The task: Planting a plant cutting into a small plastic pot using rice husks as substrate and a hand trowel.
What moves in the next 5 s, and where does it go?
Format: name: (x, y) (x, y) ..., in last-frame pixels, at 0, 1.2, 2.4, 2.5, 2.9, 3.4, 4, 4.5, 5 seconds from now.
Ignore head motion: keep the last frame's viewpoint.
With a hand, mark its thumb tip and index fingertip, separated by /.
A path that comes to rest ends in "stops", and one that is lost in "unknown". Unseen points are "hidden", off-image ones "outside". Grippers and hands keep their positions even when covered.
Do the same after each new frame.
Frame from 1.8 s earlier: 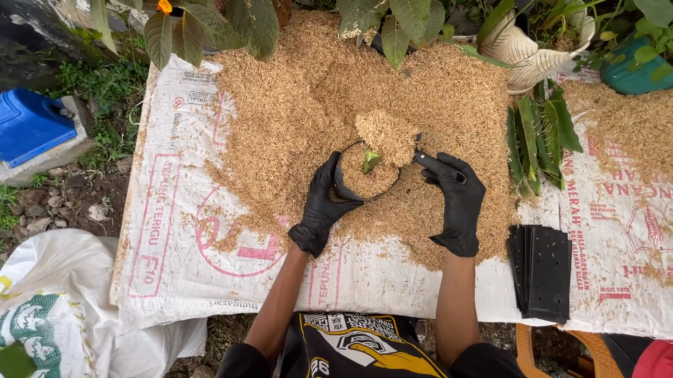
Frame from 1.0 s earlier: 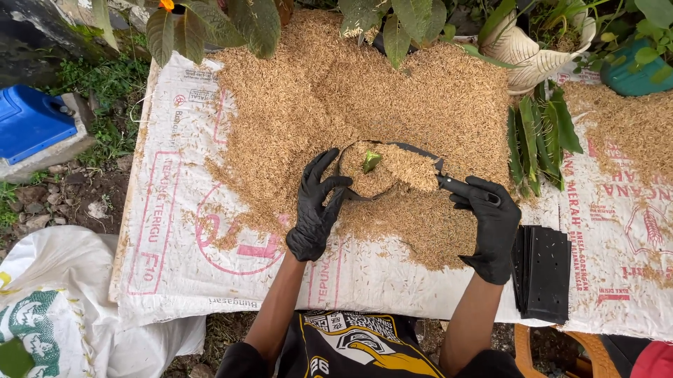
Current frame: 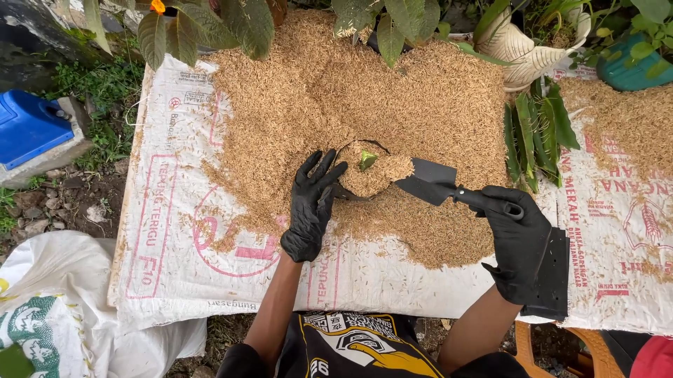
black hand trowel: (447, 189) (433, 188) (439, 193) (433, 196) (440, 195) (443, 164) (439, 161) (447, 167) (458, 181)
left hand: (328, 185)/(345, 163) (336, 183)/(359, 173) (356, 174)/(363, 165) (357, 176)/(363, 168) (349, 169)/(358, 164) (364, 155)/(366, 135) (368, 146)/(372, 131) stops
right hand: (486, 198)/(490, 190) (480, 191)/(477, 185) (422, 176)/(405, 164) (414, 175)/(401, 166) (394, 174)/(402, 164) (388, 163)/(406, 143) (397, 152)/(403, 138) (392, 148)/(402, 137) (392, 160)/(406, 156)

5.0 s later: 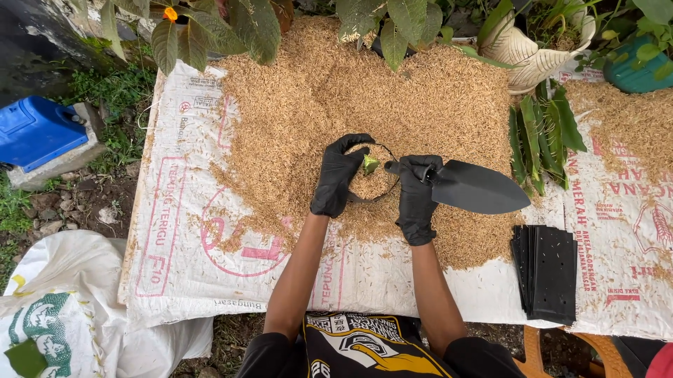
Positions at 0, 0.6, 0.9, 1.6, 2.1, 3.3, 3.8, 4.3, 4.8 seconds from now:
black hand trowel: (459, 183) (447, 193) (430, 196) (430, 208) (448, 193) (452, 171) (419, 144) (440, 128) (399, 127)
left hand: (370, 149)/(374, 137) (366, 150)/(366, 134) (360, 164)/(359, 144) (361, 175)/(345, 147) (351, 160)/(345, 133) (355, 154)/(357, 138) (376, 203)/(331, 159) stops
right hand: (393, 162)/(407, 158) (384, 171)/(399, 167) (378, 173)/(383, 171) (375, 184)/(386, 177) (391, 166)/(409, 157) (396, 155)/(403, 151) (430, 158)/(441, 155) (468, 127)/(476, 124) (421, 130)/(425, 125)

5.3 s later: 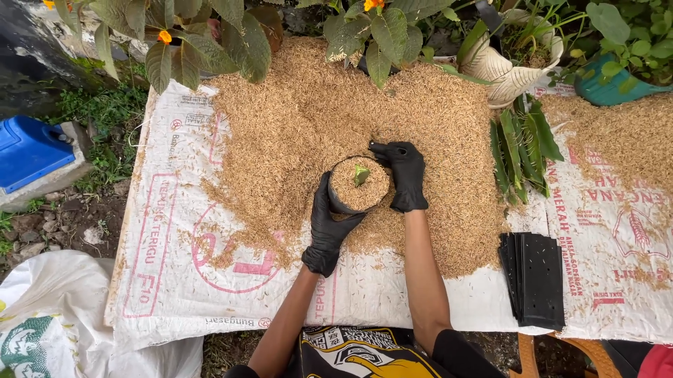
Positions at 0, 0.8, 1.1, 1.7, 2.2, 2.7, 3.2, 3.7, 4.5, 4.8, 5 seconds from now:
black hand trowel: (375, 148) (394, 160) (399, 169) (416, 212) (413, 216) (420, 169) (432, 196) (430, 190) (422, 194) (417, 201) (410, 205)
left hand: (367, 212)/(327, 174) (366, 210)/(324, 171) (363, 216)/(327, 179) (338, 214)/(334, 195) (341, 219)/(346, 194) (338, 187)/(341, 153) (338, 193)/(342, 174) (337, 199)/(343, 174) (335, 197)/(351, 183) (340, 203)/(354, 195) (342, 208)/(351, 200)
right hand: (378, 142)/(383, 145) (424, 169)/(426, 158) (433, 181)/(436, 173) (458, 208)/(457, 200) (464, 211)/(460, 204) (460, 184)/(467, 178) (476, 204)/(481, 198) (469, 202)/(475, 194) (467, 199)/(470, 194) (465, 200)/(466, 196) (455, 201)/(456, 196)

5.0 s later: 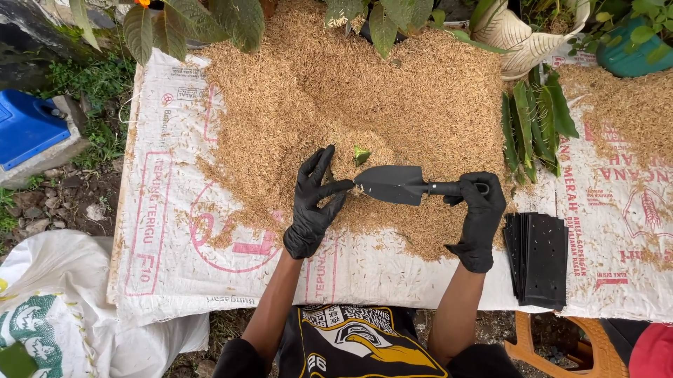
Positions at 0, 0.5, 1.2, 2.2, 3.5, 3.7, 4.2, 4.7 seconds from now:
black hand trowel: (416, 186) (448, 133) (444, 149) (437, 144) (436, 151) (432, 159) (443, 173) (444, 152)
left hand: (345, 189)/(354, 181) (363, 170)/(357, 152) (359, 151)/(351, 127) (357, 137)/(358, 119) (361, 135)/(363, 126) stops
right hand: (464, 182)/(465, 176) (438, 176)/(440, 166) (381, 147)/(387, 133) (381, 141)/(388, 131) (384, 132)/(381, 140) (393, 145)/(393, 153) (389, 155)/(386, 162) (387, 143)/(386, 152)

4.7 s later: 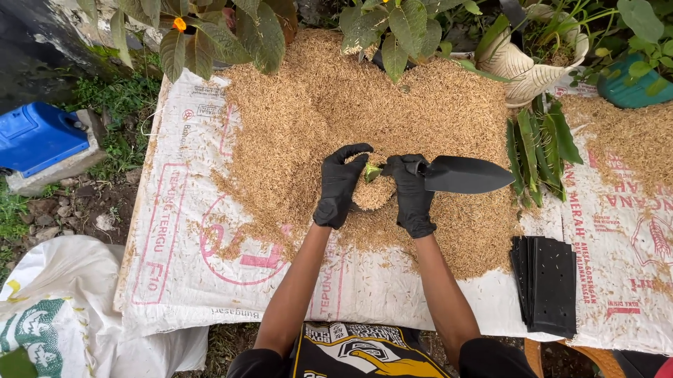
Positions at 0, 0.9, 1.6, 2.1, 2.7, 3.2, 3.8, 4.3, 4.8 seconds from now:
black hand trowel: (448, 173) (436, 216) (425, 209) (425, 225) (449, 180) (442, 171) (421, 182) (399, 184) (398, 182)
left hand: (368, 155)/(371, 145) (365, 155)/(367, 146) (368, 154)/(369, 144) (356, 179)/(348, 153) (357, 177)/(359, 168) (353, 174)/(358, 172) (357, 174)/(358, 168) (383, 152)/(386, 134) (385, 158)/(394, 139)
right hand: (393, 164)/(392, 172) (401, 191)/(405, 193) (388, 182)/(390, 183) (380, 196)/(381, 197) (393, 159)/(395, 161) (388, 150)/(389, 158) (402, 210)/(409, 220) (402, 214)/(414, 207) (401, 207)/(400, 180)

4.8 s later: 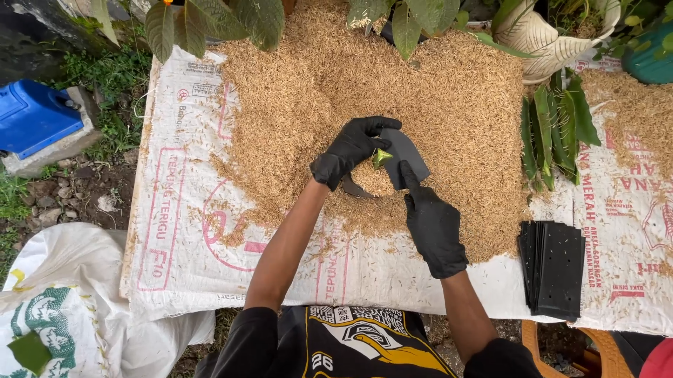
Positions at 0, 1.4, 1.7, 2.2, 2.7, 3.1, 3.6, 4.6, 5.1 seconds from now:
black hand trowel: (406, 170) (390, 222) (375, 206) (380, 214) (439, 159) (388, 136) (407, 135) (420, 209) (399, 214)
left hand: (392, 144)/(402, 123) (353, 173)/(333, 139) (355, 162)/(340, 133) (360, 162)/(340, 127) (364, 162)/(355, 138) (379, 145)/(365, 133) (355, 146)/(343, 117) (365, 177)/(337, 139) (377, 174)/(346, 135)
right hand: (408, 196)/(407, 168) (391, 254)/(388, 228) (374, 234)/(373, 208) (381, 242)/(381, 213) (447, 185)/(456, 141) (402, 148)/(400, 128) (422, 157)/(428, 113) (420, 244)/(421, 226) (404, 251)/(398, 217)

